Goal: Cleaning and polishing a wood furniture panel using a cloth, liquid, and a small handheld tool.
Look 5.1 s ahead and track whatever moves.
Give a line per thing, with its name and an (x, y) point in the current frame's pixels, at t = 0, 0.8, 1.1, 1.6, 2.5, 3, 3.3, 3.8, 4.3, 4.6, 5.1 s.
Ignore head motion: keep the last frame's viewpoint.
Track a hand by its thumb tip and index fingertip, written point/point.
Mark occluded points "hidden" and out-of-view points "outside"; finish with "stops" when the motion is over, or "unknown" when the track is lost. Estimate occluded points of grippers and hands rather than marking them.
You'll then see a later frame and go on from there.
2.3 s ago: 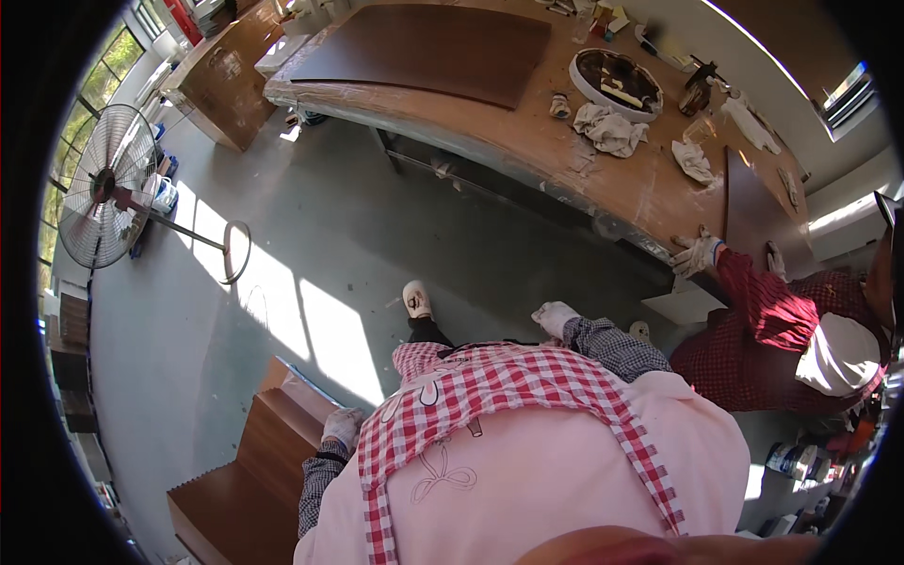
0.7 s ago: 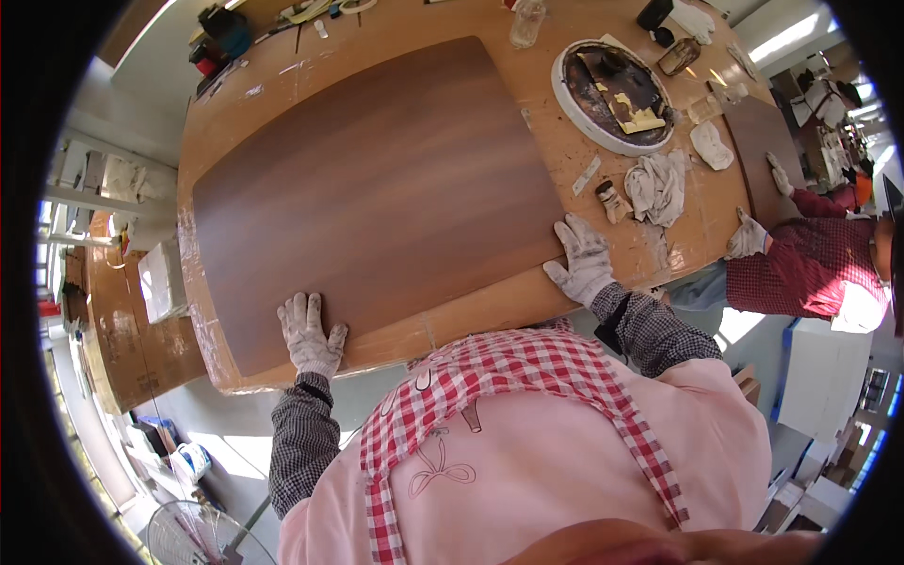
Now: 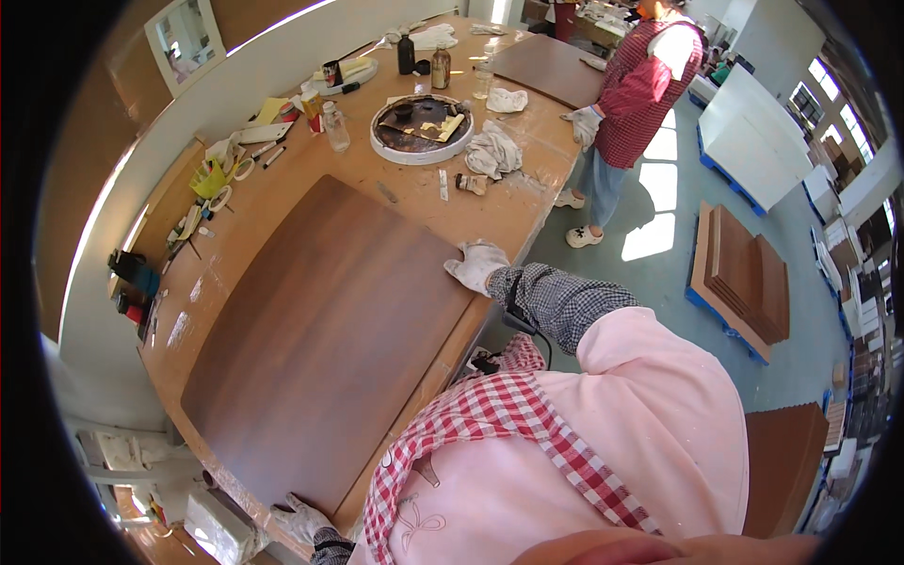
stained white cloth: (493, 150) (493, 150) (482, 154) (485, 153) (349, 327) (342, 367) (449, 239) (461, 237) (412, 255) (327, 418) (283, 323)
dark brown wood panel: (318, 339) (327, 339) (329, 356) stops
left hand: (285, 494)/(269, 507) (318, 452)/(288, 455) (362, 403)/(329, 401) (368, 381)/(336, 385) (382, 410)/(347, 392) (278, 454)/(253, 456) (277, 452)/(251, 452) (286, 461)/(261, 457) stops
right hand: (451, 264)/(465, 248) (464, 265)/(465, 251) (492, 158)/(499, 148) (493, 160)/(496, 153) (371, 349)/(358, 322) (363, 386)/(357, 357) (426, 261)/(441, 230) (465, 262)/(474, 235) (401, 288)/(403, 257) (337, 418)/(321, 408) (283, 336)/(291, 323)

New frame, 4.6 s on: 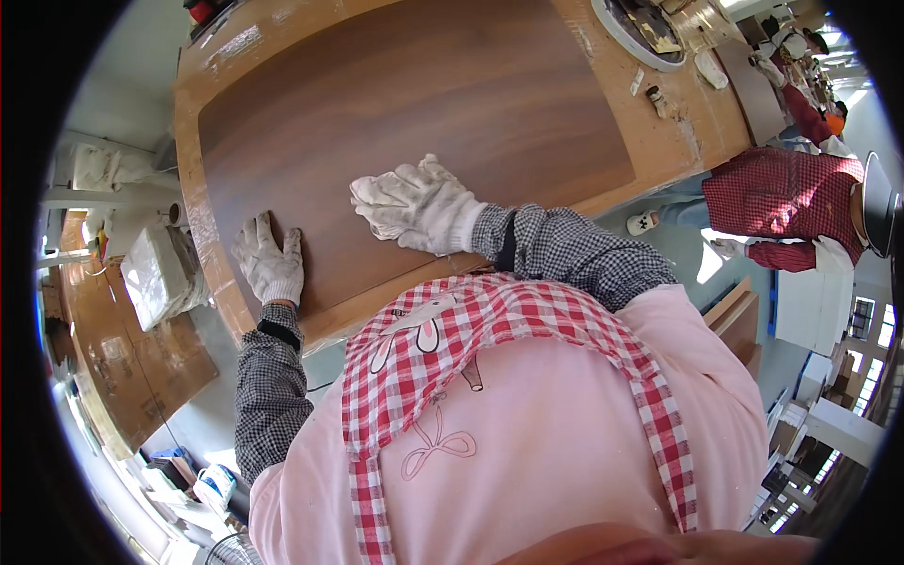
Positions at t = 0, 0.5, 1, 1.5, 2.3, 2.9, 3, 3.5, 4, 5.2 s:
stained white cloth: (384, 202) (392, 75) (527, 12) (246, 75) outside (274, 43) (199, 146) (327, 92) (323, 86) (668, 260)
left hand: (290, 231)/(261, 213) (294, 233)/(265, 213) (282, 302)/(249, 284) (291, 306)/(257, 288) unknown
right hand: (397, 210)/(385, 188) (389, 89)/(406, 82) (509, 10)/(524, 1) (254, 100)/(249, 77) outside (279, 56)/(275, 28) (225, 155)/(199, 136) (351, 93)/(332, 66) (326, 74)/(324, 65) (667, 251)/(673, 247)

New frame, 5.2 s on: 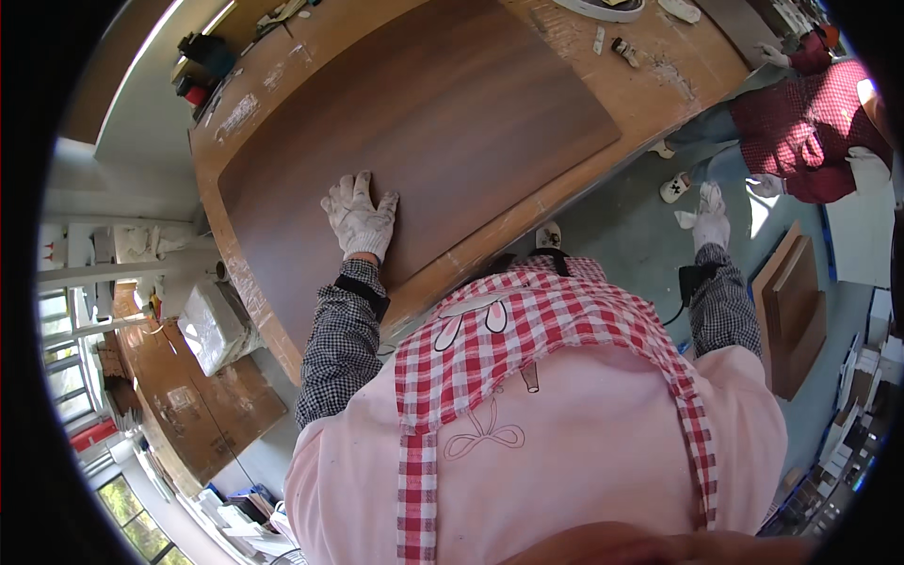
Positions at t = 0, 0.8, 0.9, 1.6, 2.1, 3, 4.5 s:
stained white cloth: (695, 212) (687, 111) (683, 102) (670, 77) (681, 87) (698, 120) (707, 208)
left hand: (386, 195)/(363, 176) (484, 190)/(458, 165) (487, 162)/(471, 148) outside outside unknown
right hand: (693, 203)/(700, 197) (700, 116)/(688, 99) (683, 100)/(678, 94) (657, 84)/(659, 68) (668, 93)/(672, 78) (704, 105)/(697, 104) (714, 194)/(706, 194)

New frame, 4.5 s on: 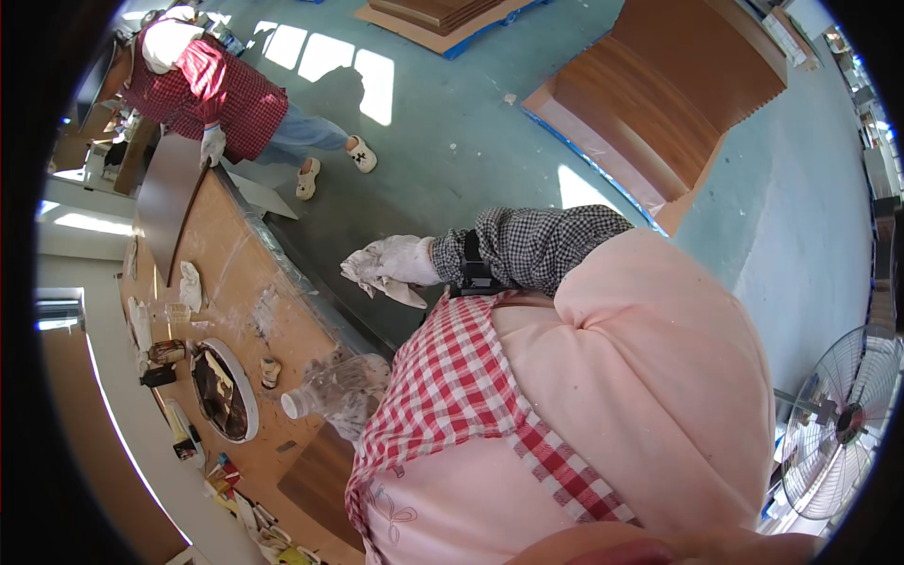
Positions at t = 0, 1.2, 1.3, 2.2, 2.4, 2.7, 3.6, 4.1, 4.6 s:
stained white cloth: (381, 274) (333, 317) (332, 317) (327, 314) (325, 319) (330, 319) (324, 326) (271, 364) (281, 375)
clear plastic bottle with white cap: hidden (358, 411) (357, 409) (350, 408) (350, 411) (349, 413) (348, 423) (293, 443) (287, 469)
right hand: (363, 280)/(366, 273) (330, 309)/(335, 313) (328, 309)/(332, 313) (335, 312)/(329, 317) (329, 315)/(326, 319) (336, 315)/(333, 319) (325, 324)/(326, 329) (284, 373)/(277, 372) (431, 226)/(441, 229)

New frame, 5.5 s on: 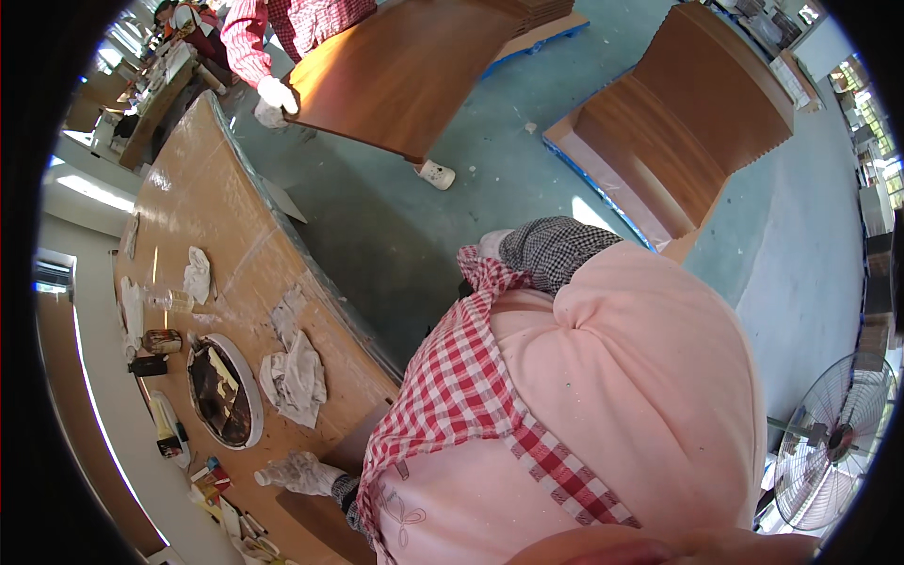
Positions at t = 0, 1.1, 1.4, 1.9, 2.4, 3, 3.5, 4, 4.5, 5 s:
stained white cloth: (294, 379) (294, 379) (294, 379) (294, 379) (294, 379) (294, 379) (294, 379) (297, 395) (306, 408) (247, 431)
clear plastic bottle with white cap: (292, 473) (304, 481) (302, 470) (305, 474) (303, 469) (309, 469) (361, 500) (493, 501) (538, 503) (571, 513)
left hand: (282, 469)/(270, 463) (294, 463)/(275, 464) (295, 458)/(278, 459) (299, 468)/(283, 469) (297, 459)/(277, 468) (305, 454)/(287, 460) (340, 513)/(345, 498) (489, 486)/(478, 504) (540, 494)/(526, 505) (570, 484)/(559, 492)
right hand: (483, 269)/(491, 255) (485, 263)/(491, 253) (488, 262)/(492, 255) (489, 261)/(493, 253) (490, 259)/(496, 252) (479, 261)/(485, 252) (410, 237)/(403, 232) (336, 395)/(281, 382) (306, 398)/(283, 392) (252, 405)/(240, 409)

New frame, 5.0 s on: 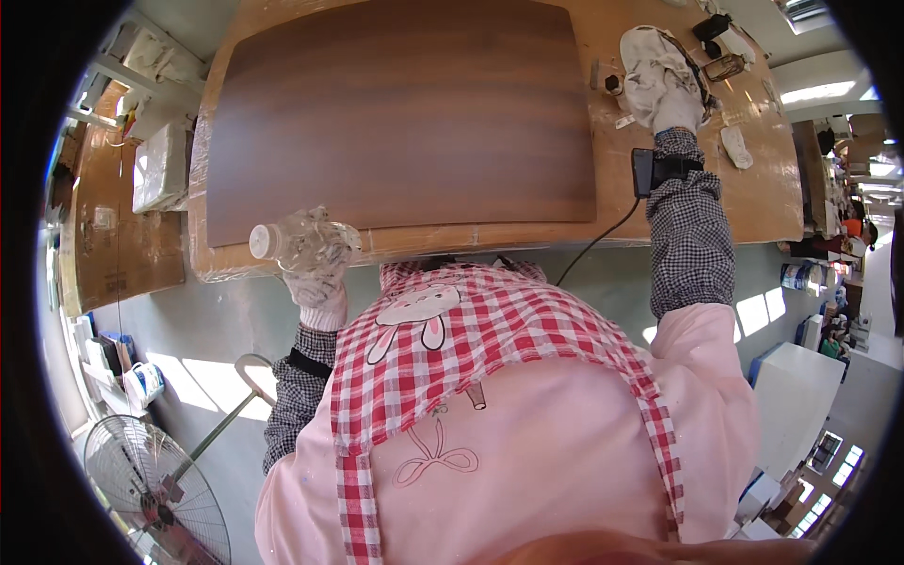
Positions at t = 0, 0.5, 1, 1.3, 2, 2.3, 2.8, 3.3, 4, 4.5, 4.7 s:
stained white cloth: (650, 73) (616, 142) (531, 120) (433, 188) (427, 200) (432, 202) (505, 166) (537, 124) (451, 152) (388, 170) (386, 203)
clear plastic bottle with white cap: (299, 242) (283, 212) (287, 208) (325, 182) (376, 185) (384, 183) (333, 164) (239, 178) (252, 169) (252, 164) (253, 161)
left hand: (337, 267)/(333, 248) (311, 218)/(288, 185) (293, 211)/(293, 179) (348, 218)/(322, 170) (367, 213)/(355, 169) (371, 207)/(360, 165) (337, 182)/(335, 155) (262, 181)/(234, 170) (232, 180)/(243, 158) stops
right hand: (659, 99)/(661, 84) (630, 129)/(630, 113) (526, 115)/(545, 111) (430, 190)/(430, 175) (457, 167)/(431, 166) (452, 167)/(432, 168) (529, 137)/(514, 126) (537, 139)/(535, 116) (469, 171)/(445, 144) (411, 188)/(392, 173) (410, 231)/(388, 228)

